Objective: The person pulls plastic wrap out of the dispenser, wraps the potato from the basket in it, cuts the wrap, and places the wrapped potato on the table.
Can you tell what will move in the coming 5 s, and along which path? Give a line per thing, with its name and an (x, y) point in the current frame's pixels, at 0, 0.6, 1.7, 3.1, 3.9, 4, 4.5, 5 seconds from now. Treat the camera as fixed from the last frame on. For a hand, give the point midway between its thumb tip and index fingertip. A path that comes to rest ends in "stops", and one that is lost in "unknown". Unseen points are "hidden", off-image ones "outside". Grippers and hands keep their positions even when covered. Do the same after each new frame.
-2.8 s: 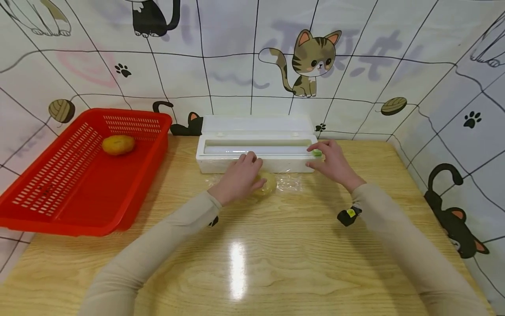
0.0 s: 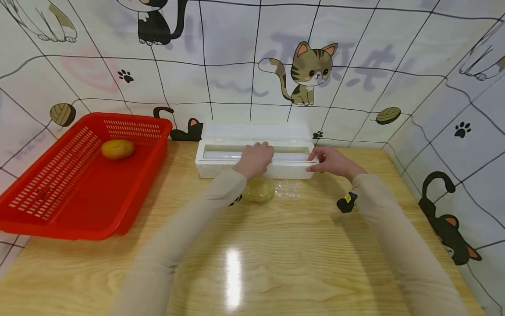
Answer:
left hand: (269, 161) (255, 160) (201, 157) (213, 170) (222, 175) (222, 174) (221, 176) (226, 182)
right hand: (312, 166) (312, 166) (311, 166) (306, 180) (303, 181) (303, 181) (302, 179) (282, 181)

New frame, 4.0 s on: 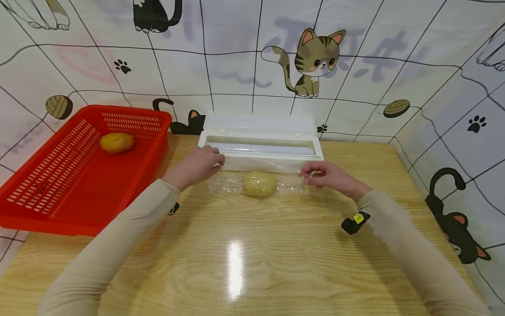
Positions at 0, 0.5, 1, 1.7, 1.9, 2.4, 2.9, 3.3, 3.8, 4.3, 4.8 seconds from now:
left hand: (223, 169) (223, 171) (227, 177) (240, 172) (241, 167) (244, 169) (245, 182) (245, 183) (245, 185) (241, 187) (240, 191)
right hand: (306, 177) (306, 174) (285, 176) (286, 168) (288, 167) (287, 171) (286, 179) (282, 185) (284, 192) (283, 193) (285, 203)

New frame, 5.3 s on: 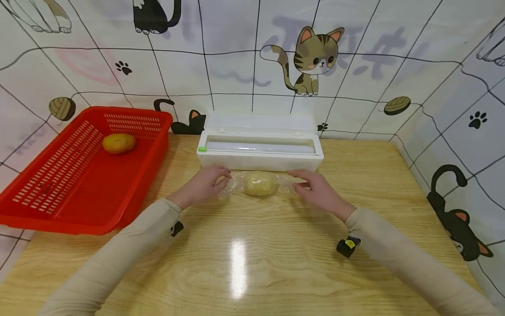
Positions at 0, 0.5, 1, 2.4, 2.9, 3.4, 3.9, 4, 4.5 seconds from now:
yellow potato: (260, 183) (260, 184) (262, 185) (264, 188) (264, 190) (264, 191) stops
sheet of clear plastic wrap: (260, 183) (260, 184) (263, 185) (270, 190) (271, 193) (271, 195) stops
left hand: (235, 181) (249, 186) (256, 178) (267, 182) (266, 183) (266, 185) stops
right hand: (293, 180) (278, 187) (281, 190) (283, 199) (283, 201) (282, 201) (282, 202) (282, 203) (287, 199)

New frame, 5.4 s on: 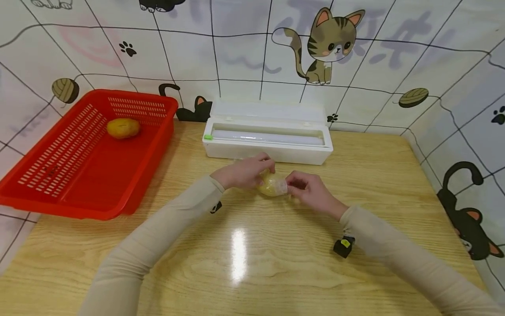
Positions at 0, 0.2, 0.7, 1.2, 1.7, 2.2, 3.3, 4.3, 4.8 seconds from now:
yellow potato: (271, 184) (271, 186) (271, 182) (270, 183) (269, 179) (268, 176) (267, 178) stops
sheet of clear plastic wrap: (275, 185) (275, 185) (275, 180) (273, 179) (271, 174) (268, 176) (264, 179) (257, 180) (257, 179)
left hand: (271, 179) (272, 180) (281, 182) (276, 177) (277, 176) (270, 175) (272, 174) (254, 184) (252, 189)
right hand: (288, 188) (287, 184) (286, 181) (283, 175) (279, 179) (282, 176) (278, 178) (267, 178) (263, 177)

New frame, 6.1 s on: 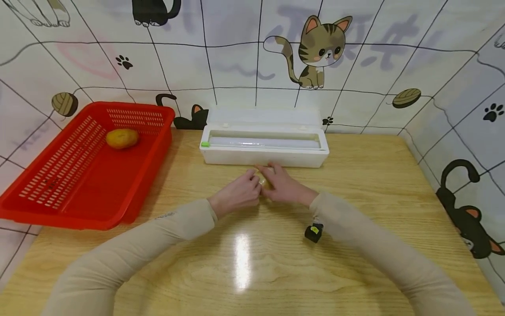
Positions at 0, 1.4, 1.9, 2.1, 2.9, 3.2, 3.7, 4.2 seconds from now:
sheet of clear plastic wrap: (261, 180) (263, 173) (266, 170) (260, 191) (264, 184) stops
left hand: (255, 191) (259, 193) (268, 183) (271, 179) (265, 183) (261, 183) (262, 176) (261, 178)

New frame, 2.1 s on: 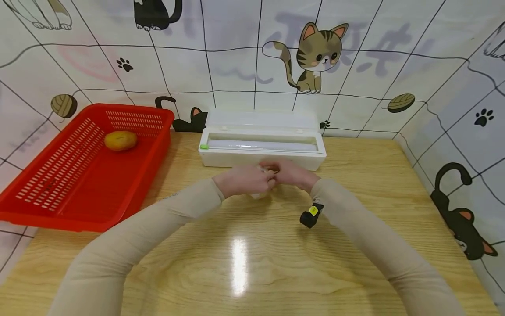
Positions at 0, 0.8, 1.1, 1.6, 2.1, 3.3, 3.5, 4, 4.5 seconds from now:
yellow potato: (268, 182) (262, 186) (262, 186) (261, 185) (260, 185) (263, 184) (260, 184) (252, 183) (254, 184)
sheet of clear plastic wrap: (259, 193) (262, 186) (262, 186) (261, 184) (259, 184) (263, 184) (260, 183) (252, 182) (253, 182)
left hand: (269, 181) (264, 185) (260, 185) (260, 178) (260, 180) (263, 178) (262, 181) (259, 178) (256, 180)
right hand: (265, 172) (267, 183) (268, 184) (267, 180) (266, 177) (261, 167) (256, 168) stops

